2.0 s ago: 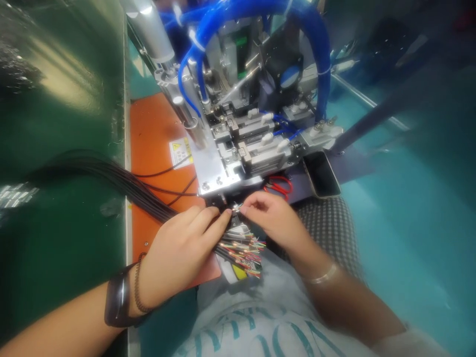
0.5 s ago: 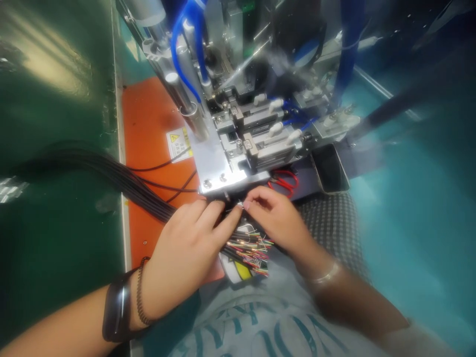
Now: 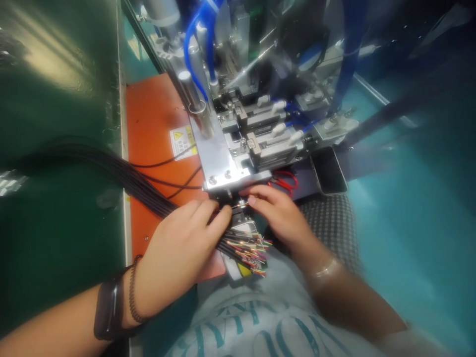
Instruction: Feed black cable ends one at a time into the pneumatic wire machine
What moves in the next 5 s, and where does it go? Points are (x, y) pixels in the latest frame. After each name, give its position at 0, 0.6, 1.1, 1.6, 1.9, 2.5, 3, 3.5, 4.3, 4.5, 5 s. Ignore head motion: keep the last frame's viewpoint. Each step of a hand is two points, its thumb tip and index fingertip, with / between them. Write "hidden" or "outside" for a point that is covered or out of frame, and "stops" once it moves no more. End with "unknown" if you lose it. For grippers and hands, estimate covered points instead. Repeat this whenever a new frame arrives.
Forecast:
bundle of black cables: (141, 188) (137, 194) (148, 193) (149, 192) (145, 189) (131, 187) (138, 188) (142, 189) (145, 189) (144, 188) (139, 188)
left hand: (212, 232)/(229, 209) (217, 241)/(231, 213) (221, 234)/(241, 206) (217, 234)/(240, 206) (219, 234)/(236, 203) (221, 240)/(231, 216) (220, 224)/(239, 207) (215, 227)/(237, 207) (215, 232)/(241, 205) (213, 237)/(241, 206) (213, 229)/(239, 207)
right hand: (246, 200)/(241, 196) (249, 202)/(248, 204) (249, 202)/(250, 207) (248, 206)/(251, 209) (251, 206)/(253, 211) (243, 217)/(243, 225) (248, 204)/(248, 208) (249, 208)/(251, 211) (248, 202)/(249, 207) (248, 202)/(249, 206) (244, 199)/(247, 203)

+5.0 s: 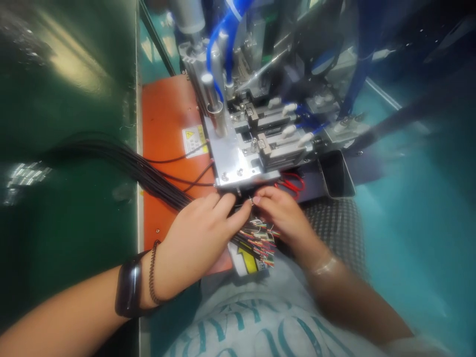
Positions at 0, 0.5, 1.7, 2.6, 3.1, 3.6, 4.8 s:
bundle of black cables: (155, 181) (151, 182) (154, 186) (132, 184) (123, 178) (124, 178) (136, 184)
left hand: (221, 224)/(247, 205) (218, 216)/(225, 213) (218, 235)/(228, 210) (215, 226)/(226, 219) (212, 216)/(222, 209) (218, 221)/(229, 214) (231, 221)/(233, 212)
right hand: (252, 198)/(255, 201) (252, 197)/(254, 200) (253, 198)/(258, 209) (271, 240)/(253, 241) (250, 227)/(242, 227) (253, 213)/(252, 218) (253, 208)/(250, 212)

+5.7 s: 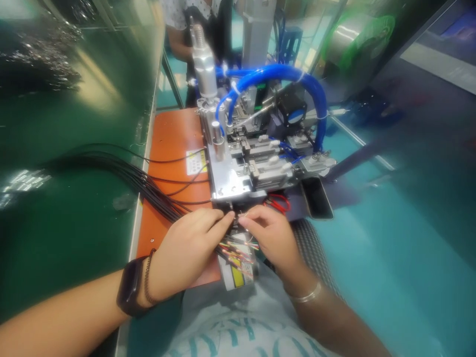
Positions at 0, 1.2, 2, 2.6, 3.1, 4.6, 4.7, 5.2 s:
bundle of black cables: (150, 192) (162, 196) (160, 198) (151, 193) (153, 197) (155, 194) (155, 194) (159, 195)
left hand: (217, 232)/(235, 215) (219, 230)/(240, 215) (211, 237)/(221, 225) (207, 234)/(218, 220) (217, 247)/(231, 221) (218, 229)/(234, 215) stops
right hand: (241, 218)/(244, 223) (245, 214)/(245, 216) (244, 213)/(247, 217) (245, 244)/(234, 239) (238, 227)/(235, 228) (244, 216)/(245, 223) (246, 217)/(245, 223) (247, 220)/(247, 223)

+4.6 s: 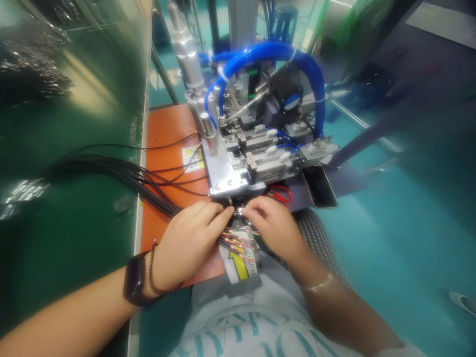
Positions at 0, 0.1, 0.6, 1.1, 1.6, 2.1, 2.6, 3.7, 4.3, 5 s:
left hand: (218, 225)/(234, 210) (221, 224)/(236, 211) (220, 224)/(237, 211) (218, 226)/(239, 211) (212, 230)/(219, 225) (212, 250)/(220, 220) (208, 218)/(213, 214) (208, 227)/(218, 220) (219, 229)/(229, 216) (218, 231)/(225, 219)
right hand: (244, 210)/(245, 217) (246, 211)/(245, 217) (248, 213)/(248, 216) (245, 208)/(244, 212) (242, 205)/(241, 207) (250, 209)/(249, 204) (254, 227)/(235, 221) (240, 227)/(240, 232) (242, 225)/(236, 223) (241, 222)/(238, 225)

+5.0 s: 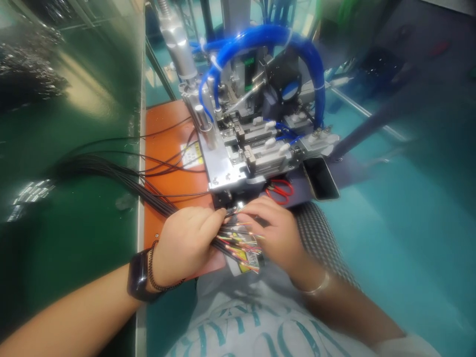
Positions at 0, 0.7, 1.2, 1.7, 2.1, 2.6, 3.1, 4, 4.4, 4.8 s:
left hand: (218, 226)/(224, 214) (219, 219)/(239, 208) (221, 217)/(237, 207) (222, 218)/(240, 205) (218, 219)/(239, 204) (217, 220)/(234, 206) (213, 219)/(220, 217) (206, 229)/(219, 213) (212, 219)/(223, 207) (217, 222)/(227, 211)
right hand: (240, 215)/(238, 218) (247, 207)/(246, 213) (247, 207)/(248, 210) (247, 201)/(246, 203) (247, 201)/(245, 204) (244, 200)/(241, 202) (244, 200)/(240, 201) (245, 227)/(235, 224) (243, 212)/(239, 212) (247, 210)/(241, 211)

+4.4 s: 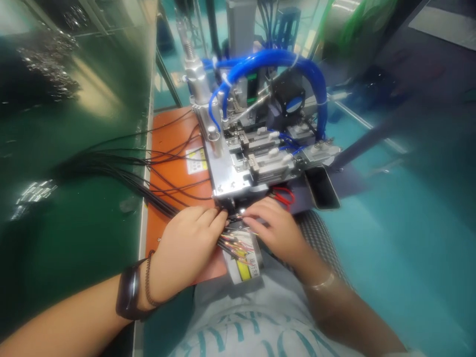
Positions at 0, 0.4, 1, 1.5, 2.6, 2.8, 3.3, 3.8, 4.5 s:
bundle of black cables: (150, 196) (153, 198) (153, 201) (157, 199) (163, 197) (164, 197) (162, 199) (160, 200) (159, 203)
left hand: (215, 225)/(226, 213) (220, 227)/(230, 217) (226, 228)/(225, 223) (222, 229)/(228, 225) (222, 222)/(242, 212) (223, 223)/(242, 212) (225, 225)/(242, 213) (230, 228)/(234, 220) (217, 247)/(223, 220)
right hand: (246, 219)/(242, 218) (250, 217)/(245, 218) (246, 222)/(243, 221) (242, 220)/(237, 223) (249, 211)/(248, 213) (249, 208)/(247, 209) stops

